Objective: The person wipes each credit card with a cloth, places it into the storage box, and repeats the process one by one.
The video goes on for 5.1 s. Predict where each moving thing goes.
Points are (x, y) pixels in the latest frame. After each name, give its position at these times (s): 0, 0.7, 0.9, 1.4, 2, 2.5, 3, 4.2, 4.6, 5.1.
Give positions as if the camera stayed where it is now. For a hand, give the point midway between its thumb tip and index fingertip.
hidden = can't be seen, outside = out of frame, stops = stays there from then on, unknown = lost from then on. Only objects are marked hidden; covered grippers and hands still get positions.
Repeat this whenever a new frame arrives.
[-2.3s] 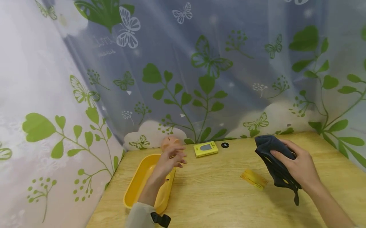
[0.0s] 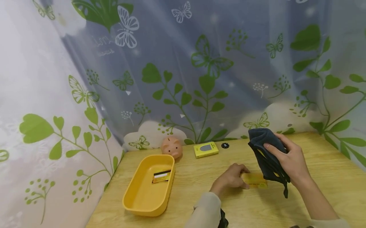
dark blue cloth: (268, 155) (267, 157) (266, 157) (250, 162) (235, 169) (234, 169) (241, 165) (236, 166) (233, 170) (241, 164)
yellow credit card: (254, 181) (250, 176) (244, 169) (226, 155) hidden hidden (216, 154) (213, 155) (221, 154) (218, 155)
left hand: (246, 176) (245, 171) (239, 164) (225, 154) (220, 153) (221, 154) (214, 152) stops
right hand: (263, 137) (261, 139) (259, 139) (241, 144) (226, 153) (226, 153) (233, 149) (229, 150) (225, 154) (234, 148)

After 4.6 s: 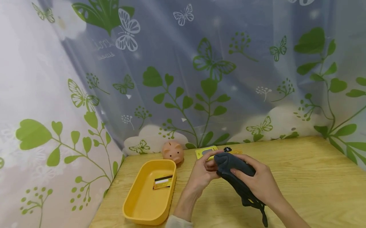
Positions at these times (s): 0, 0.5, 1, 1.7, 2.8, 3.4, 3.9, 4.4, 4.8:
dark blue cloth: (237, 177) (246, 170) (263, 162) (237, 176) (252, 167) (262, 163) (258, 164) stops
yellow credit card: (225, 160) (221, 161) (226, 157) hidden (224, 161) (225, 160) (224, 167) (223, 159) (222, 158)
left hand: (222, 159) (220, 159) (218, 157) (221, 159) (220, 159) (215, 155) (214, 159) (212, 157) (211, 155)
right hand: (229, 159) (238, 153) (256, 144) (229, 159) (244, 150) (255, 145) (251, 146) stops

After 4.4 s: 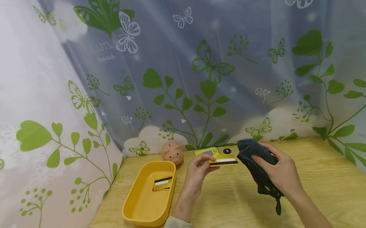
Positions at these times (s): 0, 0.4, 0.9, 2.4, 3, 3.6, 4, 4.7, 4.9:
dark blue cloth: (257, 165) (258, 165) (254, 167) (247, 170) (260, 163) (235, 177) (239, 174) (256, 167) (260, 163)
yellow credit card: (223, 160) (222, 159) (223, 156) (222, 159) (226, 158) (230, 157) (219, 161) (227, 160) (226, 159)
left hand: (212, 158) (211, 156) (216, 157) (219, 158) (218, 157) (221, 158) (221, 158) (218, 158) (217, 158)
right hand: (250, 146) (251, 146) (246, 148) (240, 153) (252, 146) (227, 160) (232, 158) (249, 148) (252, 146)

